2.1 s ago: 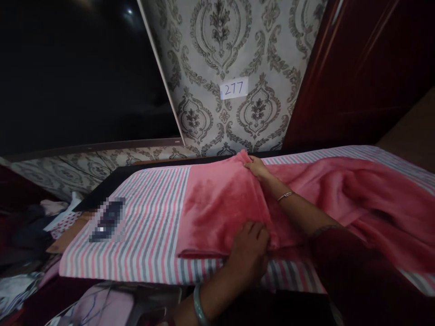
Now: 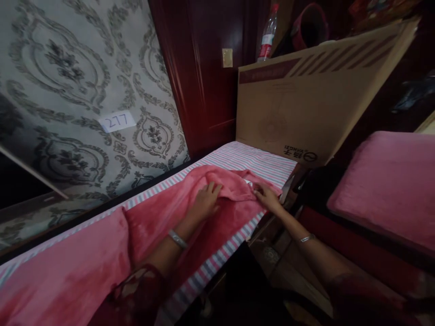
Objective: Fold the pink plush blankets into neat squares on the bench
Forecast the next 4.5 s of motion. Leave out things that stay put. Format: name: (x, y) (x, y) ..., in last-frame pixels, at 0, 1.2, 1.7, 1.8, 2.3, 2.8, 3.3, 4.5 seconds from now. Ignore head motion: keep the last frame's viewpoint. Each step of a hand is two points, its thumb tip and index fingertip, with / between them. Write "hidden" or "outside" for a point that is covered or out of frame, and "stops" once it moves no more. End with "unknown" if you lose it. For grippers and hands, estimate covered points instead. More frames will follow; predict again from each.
pink plush blanket: (150, 234) (180, 218) (167, 207) (163, 215) (166, 222) (166, 229) (166, 227) (173, 237)
left hand: (219, 204)/(225, 187) (194, 140)/(192, 140) (246, 184)/(247, 178) (237, 186)/(239, 182) (213, 237)/(214, 229) (213, 241)/(218, 238) (208, 245)/(218, 241) (177, 282)/(182, 274)
right hand: (254, 190)/(252, 184) (208, 186)/(210, 176) unknown

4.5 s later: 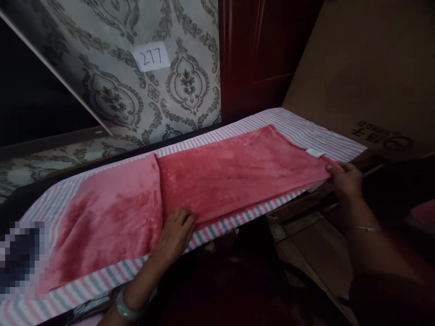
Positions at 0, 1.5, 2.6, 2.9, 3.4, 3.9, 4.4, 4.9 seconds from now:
pink plush blanket: (194, 187) (191, 165) (192, 167) (191, 167) (188, 166) (186, 172) (183, 178) (186, 184)
left hand: (194, 222)/(198, 218) (220, 169)/(222, 155) (222, 169)/(225, 155) (225, 168)/(227, 159) (263, 187)/(264, 190) (238, 181)/(241, 167) (233, 194)/(236, 176) (235, 201)/(246, 194)

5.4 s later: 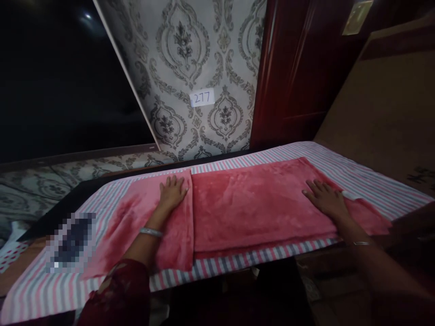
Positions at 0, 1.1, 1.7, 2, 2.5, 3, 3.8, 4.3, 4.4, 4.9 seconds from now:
pink plush blanket: (221, 210) (215, 203) stops
right hand: (304, 191)/(306, 182) (239, 173)/(240, 167) (306, 168)/(308, 163) (287, 171)/(293, 163) (235, 210)/(232, 195) (337, 197)/(338, 188) (248, 210)/(247, 193) (288, 210)/(288, 196) (311, 208)/(311, 195) (335, 207)/(336, 197)

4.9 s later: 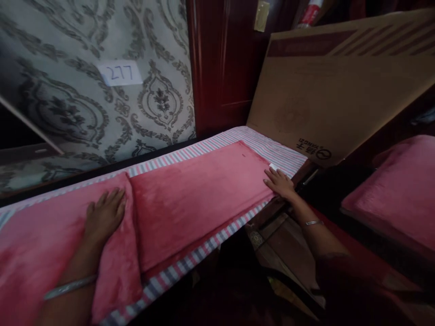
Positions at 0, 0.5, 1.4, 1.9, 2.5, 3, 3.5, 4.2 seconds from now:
left hand: (121, 201)/(121, 192) (118, 205)/(121, 193) (111, 209)/(115, 200) (113, 208)/(117, 196) (117, 205)/(120, 193) (113, 207)/(120, 194) (116, 201)/(120, 192) (121, 206)/(123, 194)
right hand: (263, 180)/(263, 172) (175, 201)/(170, 186) (232, 149)/(232, 145) (208, 162)/(206, 153) (235, 174)/(233, 165) (253, 172)/(251, 163) (253, 163)/(248, 158) (229, 194)/(227, 183)

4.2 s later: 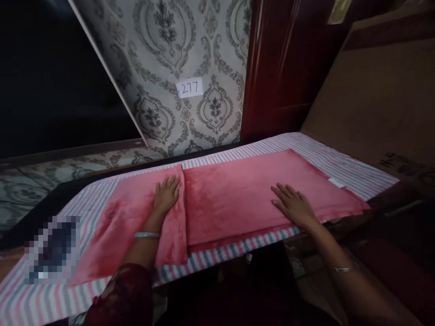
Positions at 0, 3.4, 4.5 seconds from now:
left hand: (177, 187)/(179, 178) (140, 217)/(145, 213) (192, 247)/(194, 248)
right hand: (272, 200)/(270, 188) (207, 243)/(198, 241) (237, 235)/(228, 234)

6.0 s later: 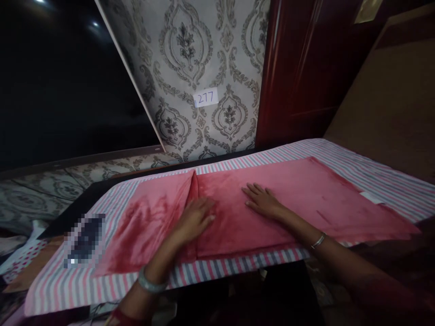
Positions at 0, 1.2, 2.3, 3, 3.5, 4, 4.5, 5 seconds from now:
pink plush blanket: (228, 213) (227, 203) (227, 203) (227, 203) (226, 203) (227, 201) (222, 205) (213, 212)
left hand: (213, 216)/(215, 202) (193, 193)/(191, 183) (194, 192)/(192, 182) (194, 190)/(192, 182) (193, 191)/(191, 182) (194, 190)/(191, 181) (196, 189)/(197, 183) (241, 173)/(236, 180)
right hand: (245, 201)/(241, 189) (311, 171)/(315, 165) (298, 193)/(296, 182) (349, 190)/(355, 182) (361, 198)/(371, 196) (369, 197)/(368, 196) (287, 195)/(277, 183) (276, 228)/(270, 212)

